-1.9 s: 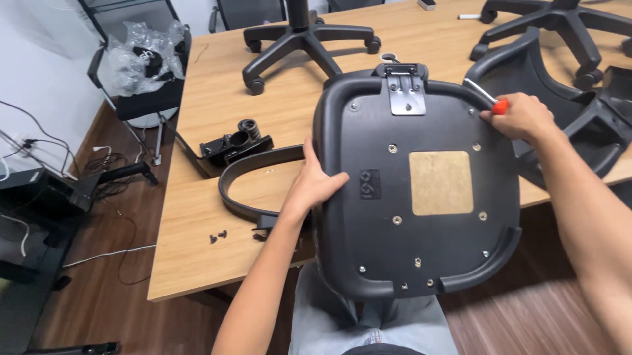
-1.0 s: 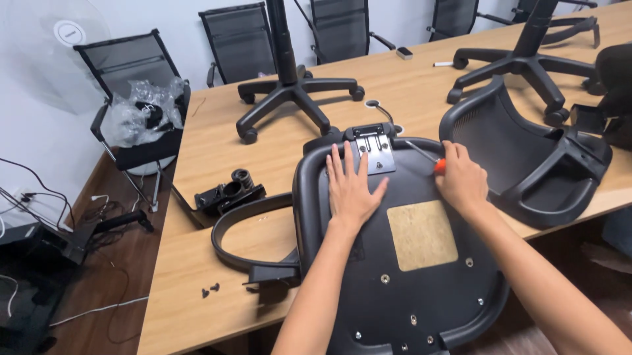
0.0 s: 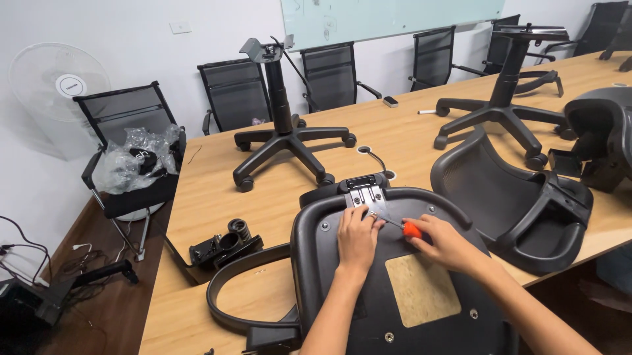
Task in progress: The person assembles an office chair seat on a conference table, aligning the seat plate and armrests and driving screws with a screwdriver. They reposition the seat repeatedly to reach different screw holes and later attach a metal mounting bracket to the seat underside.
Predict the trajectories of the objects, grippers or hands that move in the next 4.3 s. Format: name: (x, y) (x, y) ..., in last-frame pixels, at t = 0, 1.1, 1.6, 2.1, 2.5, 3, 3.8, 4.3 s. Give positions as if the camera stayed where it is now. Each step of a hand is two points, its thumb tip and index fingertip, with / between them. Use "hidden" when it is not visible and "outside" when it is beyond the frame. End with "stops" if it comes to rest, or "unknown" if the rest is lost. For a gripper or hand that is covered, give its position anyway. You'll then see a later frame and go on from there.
orange and blue screwdriver: (410, 230) (408, 204) (399, 201) (390, 202) stops
right hand: (411, 242)/(403, 221) (417, 197)/(422, 171) (406, 196)/(409, 172) (384, 190)/(400, 176) (369, 174)/(397, 180) (375, 174)/(403, 179) (385, 192)/(389, 181) (371, 185)/(377, 158)

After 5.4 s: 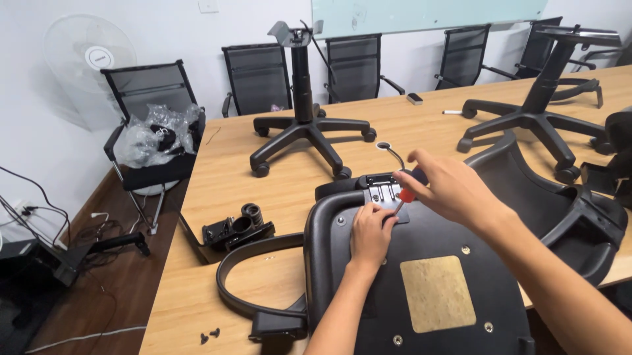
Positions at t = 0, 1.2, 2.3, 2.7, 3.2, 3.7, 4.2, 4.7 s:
right hand: (399, 178)/(410, 165) (406, 182)/(419, 174) (408, 183)/(415, 168) (400, 174)/(419, 172) (406, 191)/(408, 174) (411, 182)/(419, 172) (399, 182)/(411, 180) (405, 206)/(402, 190)

